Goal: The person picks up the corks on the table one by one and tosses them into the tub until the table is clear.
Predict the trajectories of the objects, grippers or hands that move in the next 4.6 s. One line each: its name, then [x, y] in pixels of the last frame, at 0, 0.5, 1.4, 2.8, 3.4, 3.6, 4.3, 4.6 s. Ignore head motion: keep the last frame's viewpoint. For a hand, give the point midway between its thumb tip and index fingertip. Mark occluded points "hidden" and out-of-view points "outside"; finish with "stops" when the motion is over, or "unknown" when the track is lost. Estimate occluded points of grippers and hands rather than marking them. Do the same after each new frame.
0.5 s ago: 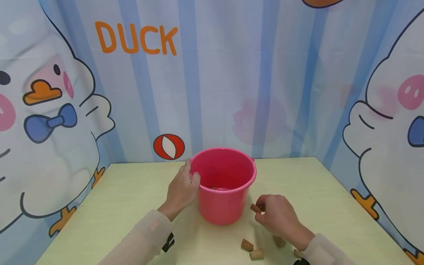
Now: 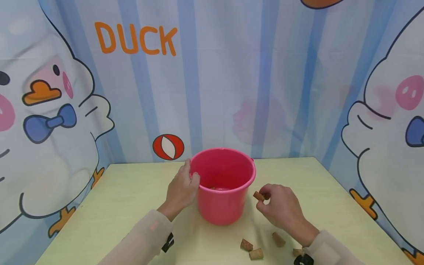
brown cork: [259, 197] [263, 186] [252, 171] hidden hidden hidden hidden hidden
right hand: [254, 194] [257, 184] [245, 169] [237, 170] [240, 167] [242, 168] [247, 174] [249, 179]

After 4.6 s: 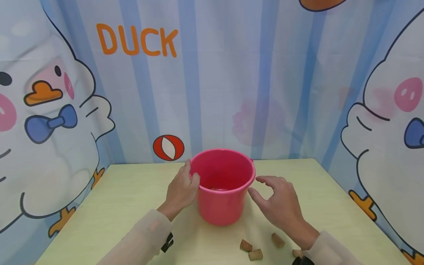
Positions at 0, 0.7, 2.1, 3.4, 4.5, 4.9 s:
brown cork: [246, 246] [246, 246] [246, 246] [245, 242] [246, 229] [246, 220]
right hand: [249, 180] [246, 196] [241, 224] [240, 238] [240, 223] [240, 216]

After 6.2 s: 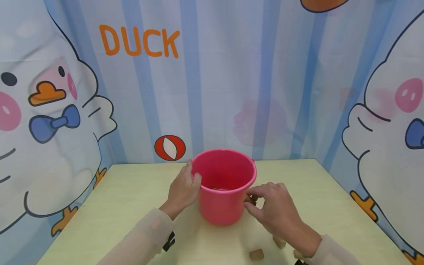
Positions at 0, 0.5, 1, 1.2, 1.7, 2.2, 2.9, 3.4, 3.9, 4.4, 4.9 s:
brown cork: [249, 199] [248, 187] [245, 176] [244, 174] [240, 174] [238, 174] hidden hidden hidden hidden hidden
right hand: [239, 197] [241, 186] [239, 177] [238, 176] [234, 175] [233, 175] [234, 171] [238, 172] [241, 176] [242, 182] [242, 190]

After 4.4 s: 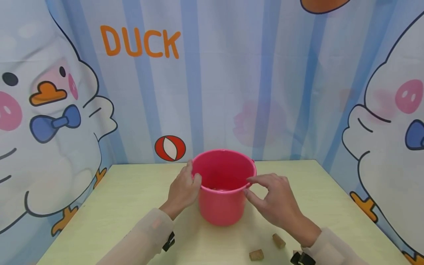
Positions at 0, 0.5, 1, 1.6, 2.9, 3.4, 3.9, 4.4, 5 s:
light tan cork: [256, 255] [256, 255] [256, 255] [256, 255] [256, 255] [255, 255] [256, 256] [255, 249] [255, 239]
right hand: [242, 182] [242, 190] [242, 202] [245, 216] [249, 243] [249, 248] [249, 248] [249, 243] [249, 234]

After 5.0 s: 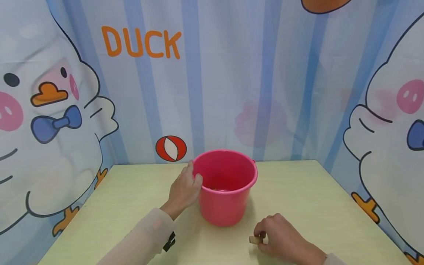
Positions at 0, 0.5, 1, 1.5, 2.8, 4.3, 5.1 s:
light tan cork: [256, 240] [254, 230] [254, 220] [254, 209] [249, 180] [238, 174] hidden
right hand: [250, 234] [249, 225] [248, 217] [248, 205] [244, 179] [234, 173] [235, 173]

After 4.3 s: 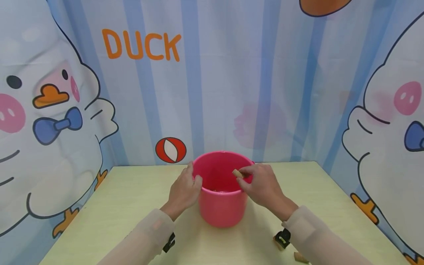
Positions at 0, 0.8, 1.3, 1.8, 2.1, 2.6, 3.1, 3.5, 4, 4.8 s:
right hand: [234, 174] [235, 174] [238, 174] [242, 175] [244, 178] [250, 179] [253, 188] [257, 195] [261, 204] [268, 219]

